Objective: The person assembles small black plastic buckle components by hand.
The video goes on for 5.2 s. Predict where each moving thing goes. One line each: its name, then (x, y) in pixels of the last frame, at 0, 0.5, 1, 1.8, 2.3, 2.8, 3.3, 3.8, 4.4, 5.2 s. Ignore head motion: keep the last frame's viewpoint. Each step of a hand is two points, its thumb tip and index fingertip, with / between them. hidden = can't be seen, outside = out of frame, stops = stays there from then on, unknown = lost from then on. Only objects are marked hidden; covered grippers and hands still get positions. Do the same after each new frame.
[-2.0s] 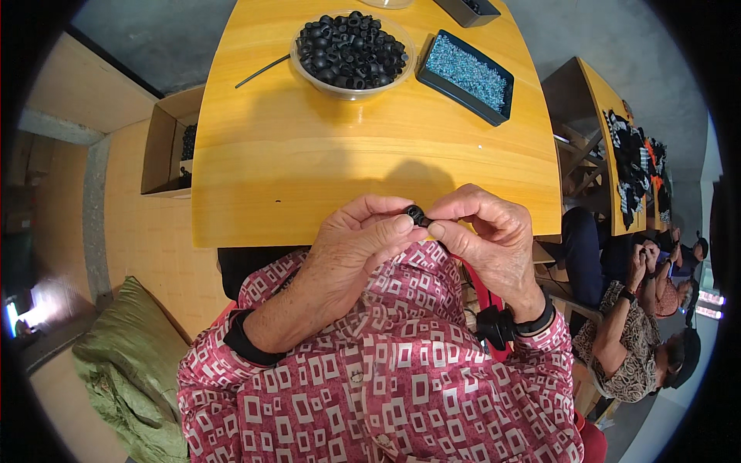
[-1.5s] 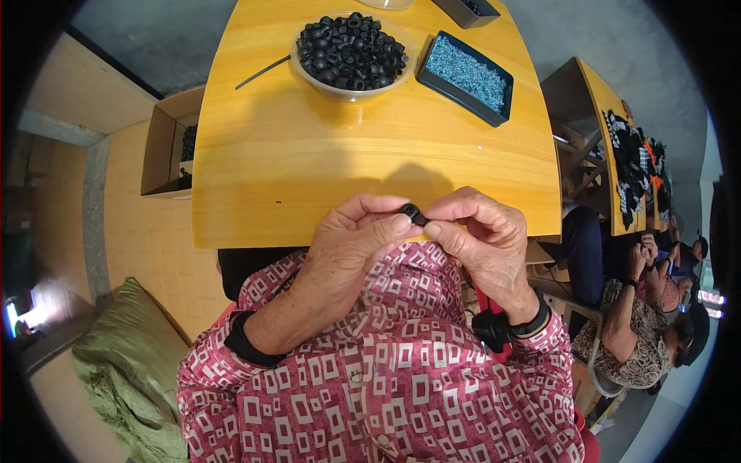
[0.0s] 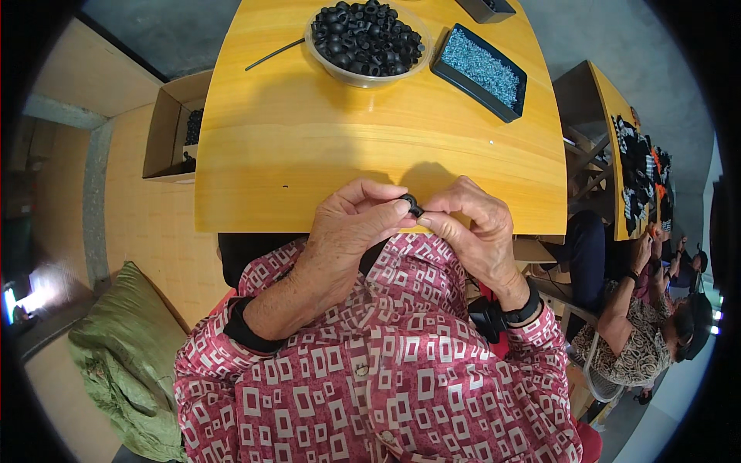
black rounded plastic cap: (409, 204) (402, 198) (411, 216) (409, 211) (411, 198) (419, 204) (430, 202) (454, 201) (456, 208) (452, 209)
left hand: (401, 206)/(403, 193) (394, 203)/(396, 189) (407, 212)/(403, 198) (401, 201)/(399, 197) (404, 203)/(410, 190) (413, 218)/(416, 195) (425, 211)/(425, 194) (445, 207)/(450, 192) (444, 214)/(451, 198) (441, 217)/(446, 198)
right hand: (424, 222)/(428, 212) (420, 218)/(420, 207) (420, 235)/(419, 196) (417, 235)/(419, 193) (434, 215)/(437, 201) (439, 217)/(436, 195) (454, 211)/(445, 191) (471, 218)/(474, 191) (471, 225)/(477, 197) (456, 228)/(471, 198)

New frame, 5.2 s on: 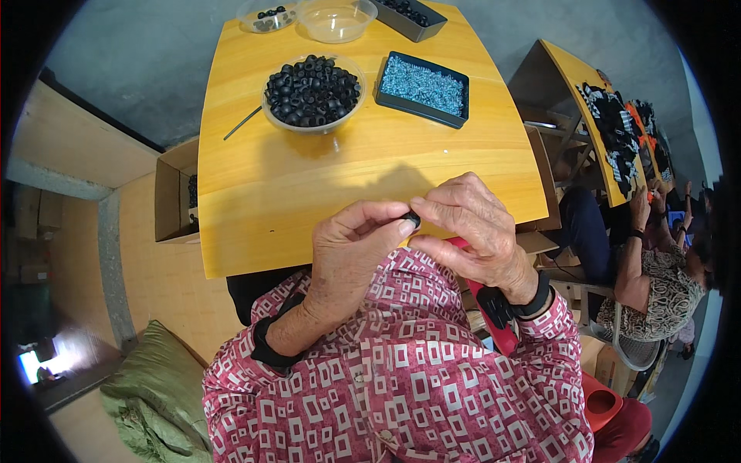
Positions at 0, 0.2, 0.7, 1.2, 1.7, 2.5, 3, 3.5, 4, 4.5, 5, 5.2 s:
black rounded plastic cap: (411, 220) (413, 224) (408, 227) (405, 221) (402, 226) (402, 228) (402, 229) (398, 222) (388, 218) (397, 222) stops
left hand: (404, 230)/(406, 212) (402, 231)/(404, 213) (398, 226)/(400, 214) (397, 224)/(397, 210) (395, 226)/(396, 216) (397, 235)/(394, 217) (389, 217)/(393, 204) (392, 225)/(402, 219) (387, 226)/(393, 220) (393, 233)/(397, 222) stops
right hand: (420, 236)/(421, 206) (415, 237)/(419, 206) (406, 242)/(406, 208) (406, 237)/(414, 208) (406, 243)/(410, 211) (406, 242)/(414, 229) (400, 230)/(412, 212) (403, 226)/(411, 206) (405, 227)/(416, 217) (413, 230)/(413, 216) (412, 229)/(408, 216) (409, 228)/(407, 214)

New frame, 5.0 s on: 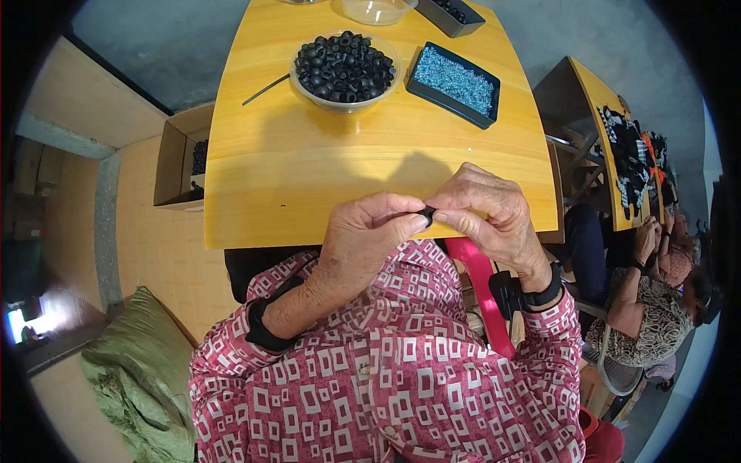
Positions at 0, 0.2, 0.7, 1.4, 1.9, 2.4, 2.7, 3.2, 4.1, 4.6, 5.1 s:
black rounded plastic cap: (424, 215) (419, 214) (422, 215) (425, 221) (424, 229) (422, 228) (424, 233) (416, 220) (407, 214) stops
left hand: (418, 223)/(424, 211) (414, 223)/(418, 209) (414, 217)/(418, 207) (415, 228)/(417, 212) (417, 241)/(417, 207) (417, 240)/(418, 204) (415, 239)/(419, 204) (413, 231)/(398, 182) (400, 214)/(400, 194) (397, 209)/(402, 201) (399, 209)/(397, 191)
right hand: (438, 220)/(434, 206) (435, 219)/(435, 204) (421, 231)/(428, 202) (422, 235)/(431, 204) (433, 245)/(435, 214) (435, 236)/(433, 215) (438, 240)/(437, 218) (423, 239)/(425, 207) (411, 226)/(408, 200) stops

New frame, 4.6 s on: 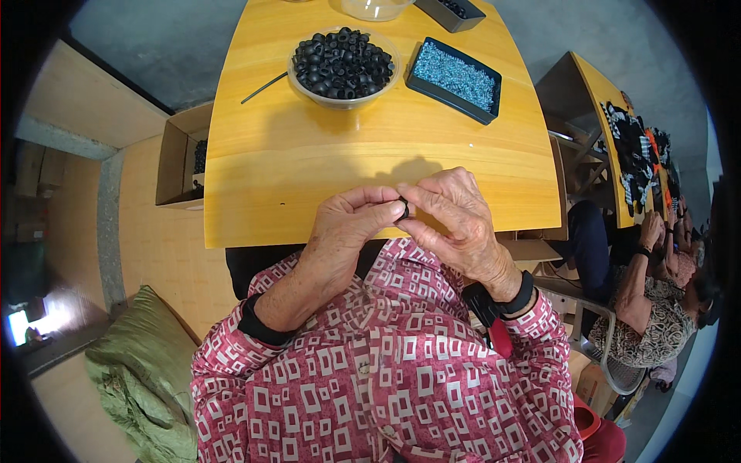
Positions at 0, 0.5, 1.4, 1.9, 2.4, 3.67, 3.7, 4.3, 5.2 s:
small black plastic insert: hidden hidden (418, 204) hidden hidden (409, 220) (410, 220) (403, 221) (420, 218)
left hand: (396, 207)/(401, 198) (398, 207)/(397, 189) (392, 193)/(389, 161) (396, 167)/(418, 166) (408, 174)/(431, 184) (395, 227)/(398, 207) (396, 228)/(399, 209) (391, 227)/(395, 207) (394, 232)/(399, 213)
right hand: (408, 225)/(406, 192) (407, 223)/(409, 195) (414, 223)/(423, 200) (392, 227)/(402, 206) (388, 236)/(392, 217) (418, 238)/(414, 192) (420, 236)/(414, 196) (409, 229)/(400, 212) (425, 229)/(415, 209)

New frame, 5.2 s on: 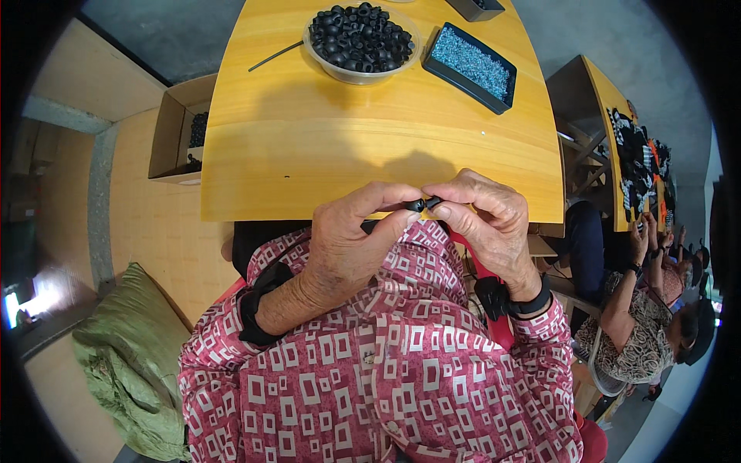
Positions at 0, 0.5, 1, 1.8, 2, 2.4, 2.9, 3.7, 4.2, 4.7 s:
black rounded plastic cap: (416, 206) (416, 203) (415, 203) (415, 214) (418, 216) (414, 216) (414, 218) (407, 227) (406, 226) (403, 215)
small black plastic insert: (433, 203) (436, 199) (427, 202) (425, 213) (425, 216) (424, 216) (423, 216) (417, 230) (417, 229) (412, 217)
left hand: (404, 215)/(411, 196) (408, 217)/(413, 195) (408, 214)/(412, 196) (406, 223)/(410, 211) (407, 224)/(413, 212) (408, 221)/(414, 212) (410, 225)/(414, 211) (401, 231)/(404, 202) (393, 229)/(395, 162) (393, 213)/(397, 198)
right hand: (438, 214)/(429, 192) (438, 211)/(433, 189) (432, 215)/(430, 193) (440, 232)/(434, 203) (434, 228)/(431, 204) (431, 224)/(426, 210) (437, 223)/(429, 210) (425, 241)/(423, 228) (419, 248)/(409, 222) (413, 231)/(404, 204)

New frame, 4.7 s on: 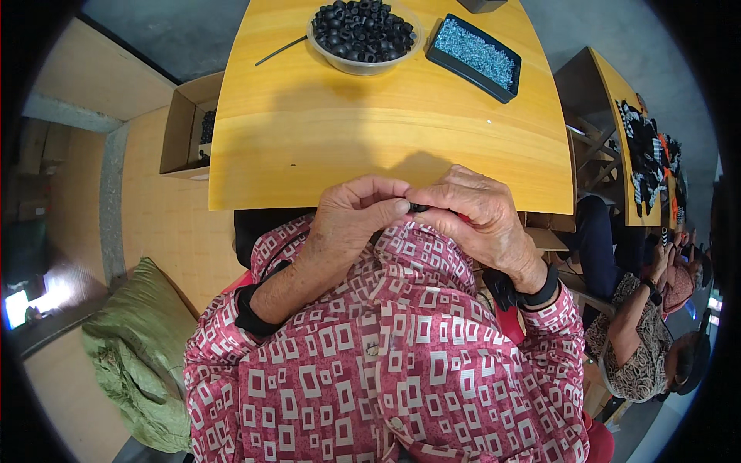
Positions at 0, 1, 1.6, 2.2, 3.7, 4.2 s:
black rounded plastic cap: (412, 207) (413, 183) (412, 189) (421, 209) (413, 196) (409, 208)
small black plastic insert: (421, 208) (431, 187) (422, 194) (428, 211) hidden hidden
left hand: (402, 205)/(406, 190) (402, 187)/(405, 167) (404, 199)/(405, 178) (414, 208)/(397, 140) (410, 199)/(410, 191) (401, 212)/(404, 206)
right hand: (423, 223)/(413, 195) (442, 199)/(436, 184) (431, 205)/(428, 192) (428, 229)/(418, 190) (415, 215)/(428, 190) (410, 224)/(425, 211)

